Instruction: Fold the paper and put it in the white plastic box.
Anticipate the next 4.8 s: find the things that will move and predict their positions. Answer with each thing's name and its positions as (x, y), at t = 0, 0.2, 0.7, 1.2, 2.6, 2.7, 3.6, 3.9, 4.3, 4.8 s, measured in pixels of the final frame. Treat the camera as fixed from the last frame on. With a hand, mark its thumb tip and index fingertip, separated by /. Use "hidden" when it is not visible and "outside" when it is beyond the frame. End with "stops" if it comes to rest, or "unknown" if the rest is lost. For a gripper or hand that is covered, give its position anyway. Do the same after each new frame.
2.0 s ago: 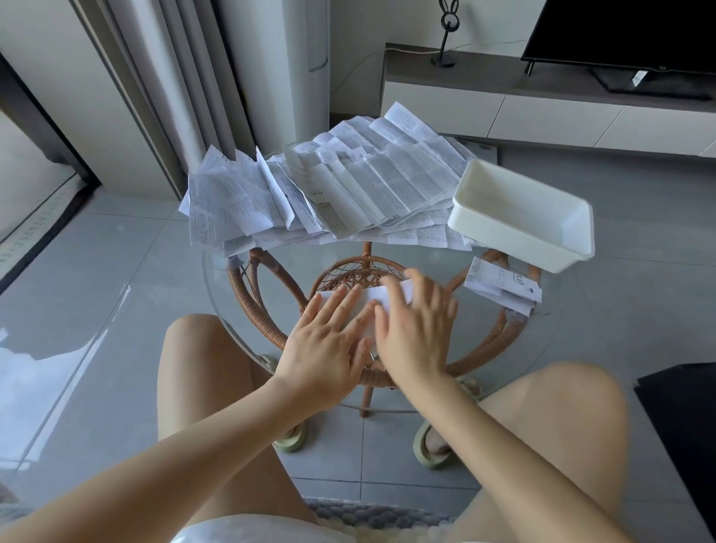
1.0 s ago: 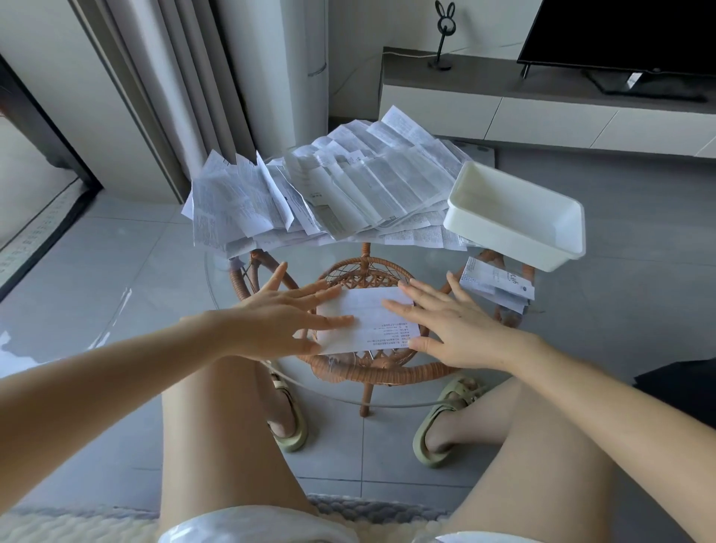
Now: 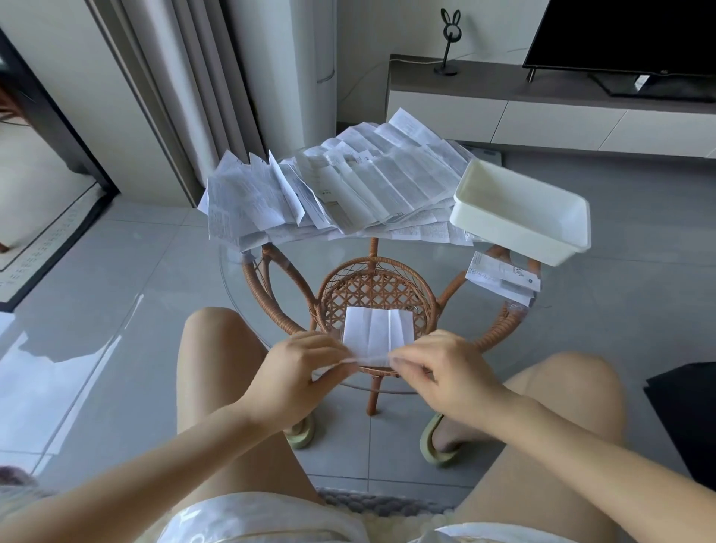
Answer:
white printed paper leaflet: (376, 340) (378, 336) (376, 331) (380, 330) (376, 327) (378, 329) (391, 331) (384, 332) (374, 336) (399, 316)
left hand: (357, 359)/(352, 362) (350, 335)/(346, 343) (352, 334)/(341, 316) (349, 347)/(368, 337) (350, 340)/(378, 336) (352, 341)/(377, 333) (370, 343)/(375, 330) (349, 341)/(376, 329) (362, 384)/(373, 347) (381, 296)/(378, 307)
right hand: (392, 355)/(411, 380) (394, 325)/(406, 345) (401, 323)/(413, 332) (392, 317)/(414, 326) (378, 333)/(382, 299) (380, 335)/(386, 298) (424, 344)/(405, 314) (420, 342)/(402, 315) (373, 383)/(381, 334) (485, 284)/(494, 263)

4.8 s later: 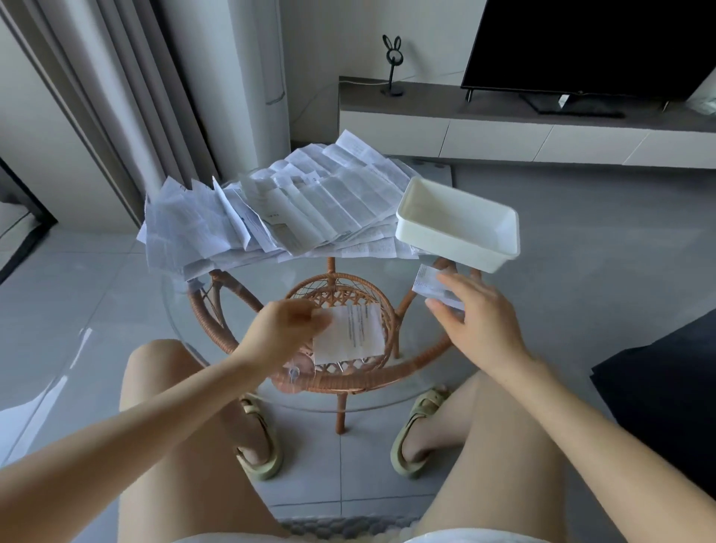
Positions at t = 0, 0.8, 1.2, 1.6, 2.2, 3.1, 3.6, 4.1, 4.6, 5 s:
white printed paper leaflet: (348, 334) (425, 293) (424, 294) hidden hidden hidden hidden hidden hidden hidden
green-bordered paper leaflet: (282, 217) (282, 217) (282, 217) (282, 217) (282, 217) (268, 230) (315, 240) (324, 310) (314, 321) (308, 327)
left hand: (328, 316)/(326, 327) (399, 277)/(403, 285) (414, 288)/(417, 285) (407, 298)/(417, 276) (270, 255)/(272, 246) (241, 267)/(268, 265) (263, 256)/(263, 235) (313, 328)/(326, 320) (299, 322)/(291, 303) (287, 321)/(279, 295)
right hand: (425, 297)/(433, 276) (458, 333)/(434, 300) (446, 325)/(431, 298) (416, 272)/(418, 283) (306, 245)/(302, 238) (313, 234)/(306, 243) (360, 237)/(348, 244) (368, 323)/(353, 330) (328, 311)/(357, 330) (322, 319)/(356, 332)

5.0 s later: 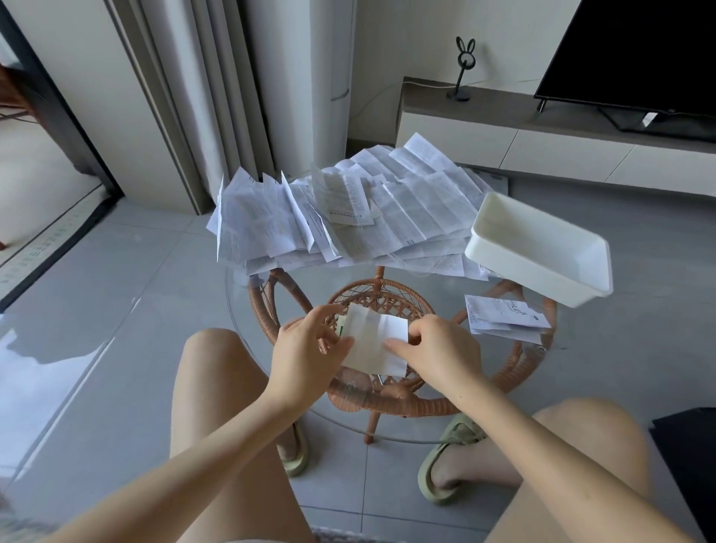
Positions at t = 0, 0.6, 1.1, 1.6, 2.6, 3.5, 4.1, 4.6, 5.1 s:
green-bordered paper leaflet: (373, 341) (370, 352) (370, 351) (374, 327) (395, 312) (397, 334) stops
left hand: (350, 331)/(343, 302) (344, 365)/(349, 342) (342, 372)/(367, 367) (354, 300)/(344, 323) (362, 288)/(359, 315) (375, 372)/(393, 359) (374, 373)/(395, 363) (372, 376)/(385, 364) (368, 375)/(380, 371)
right hand: (384, 333)/(422, 354) (379, 343)/(414, 357) (376, 343)/(395, 333) (384, 320)/(390, 284) (409, 299)/(411, 295) (410, 313)/(409, 310) (417, 351)/(425, 302) (433, 349)/(418, 312) (445, 333)/(429, 303)

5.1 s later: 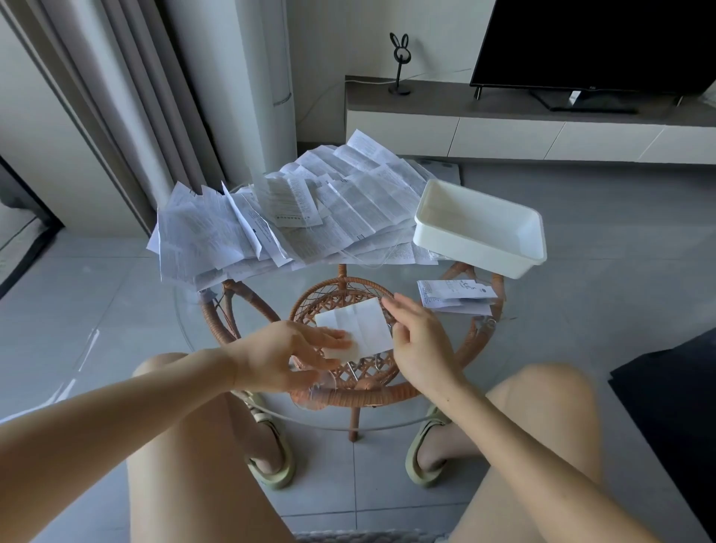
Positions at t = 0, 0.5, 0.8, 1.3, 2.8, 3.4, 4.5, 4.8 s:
green-bordered paper leaflet: (355, 329) (362, 387) (391, 385) (360, 292) (450, 293) (442, 284) hidden hidden
left hand: (328, 373)/(341, 367) (330, 441)/(351, 399) (364, 379)/(359, 383) (332, 293)/(335, 295) (424, 278)/(427, 285) (429, 283)/(427, 282) (309, 237)/(313, 230) (298, 227)/(287, 222)
right hand: (400, 320)/(383, 294) (386, 403)/(376, 398) (413, 363)/(404, 365) (459, 325)/(463, 297) (488, 295)/(466, 290) (493, 265)/(497, 242) (381, 233)/(383, 231) (327, 217)/(310, 201)

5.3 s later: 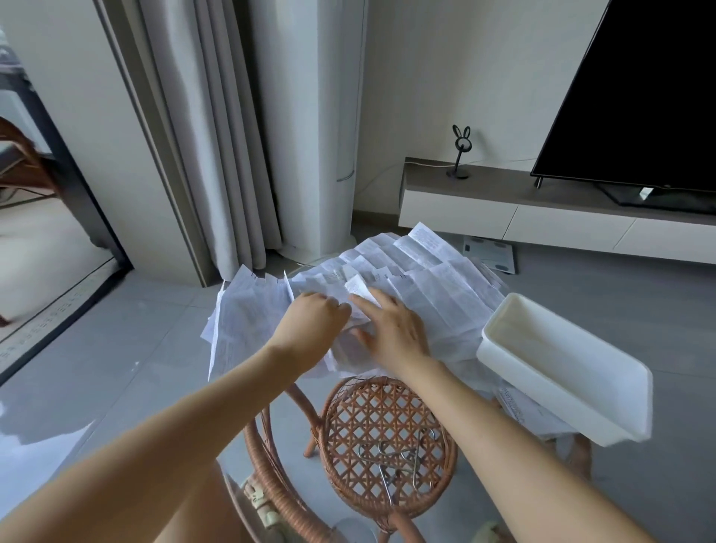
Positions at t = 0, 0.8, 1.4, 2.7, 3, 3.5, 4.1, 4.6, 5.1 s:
small white printed paper slip: (349, 300) (405, 515) (401, 503) (399, 495) (400, 497) (405, 497) outside outside outside
left hand: (308, 335)/(326, 328) outside/(385, 540) (371, 507)/(366, 502) outside/(407, 532) outside/(411, 537) (312, 541)/(379, 531) outside outside outside
right hand: (360, 324)/(352, 291) outside (429, 506)/(458, 534) (432, 472)/(454, 506) (431, 476)/(451, 497) (445, 513)/(457, 452) outside/(441, 536) outside (403, 522)/(429, 537)

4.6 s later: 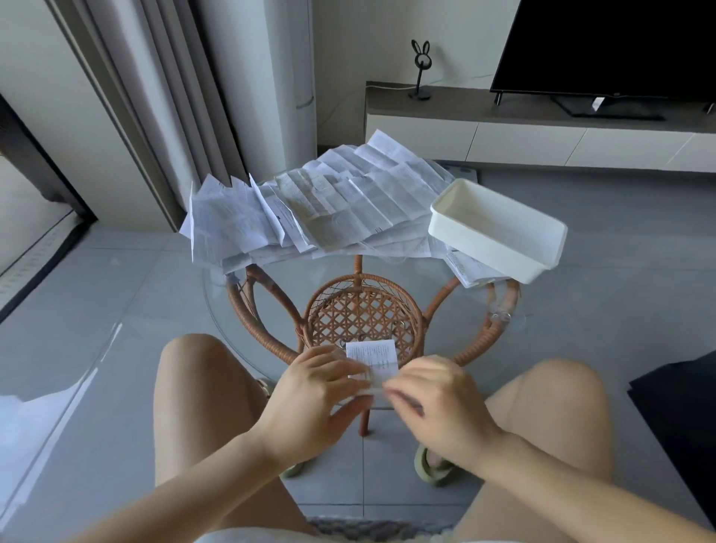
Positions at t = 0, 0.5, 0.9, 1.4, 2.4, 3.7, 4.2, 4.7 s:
small white printed paper slip: (373, 365) (368, 360) (367, 362) (366, 359) (368, 360) (371, 364) (378, 361) (362, 347)
left hand: (375, 394)/(370, 386) (352, 359)/(344, 374) (357, 365)/(339, 372) (349, 361)/(335, 369) (356, 399)/(374, 381) (316, 403)/(359, 387) (358, 413)/(376, 376) (377, 343)/(378, 346)
right hand: (388, 387)/(387, 393) (370, 343)/(391, 353) (367, 343)/(394, 354) (365, 340)/(396, 355) (365, 340)/(391, 347) (387, 354)/(367, 323) (389, 354)/(368, 329) (488, 248)/(495, 228)

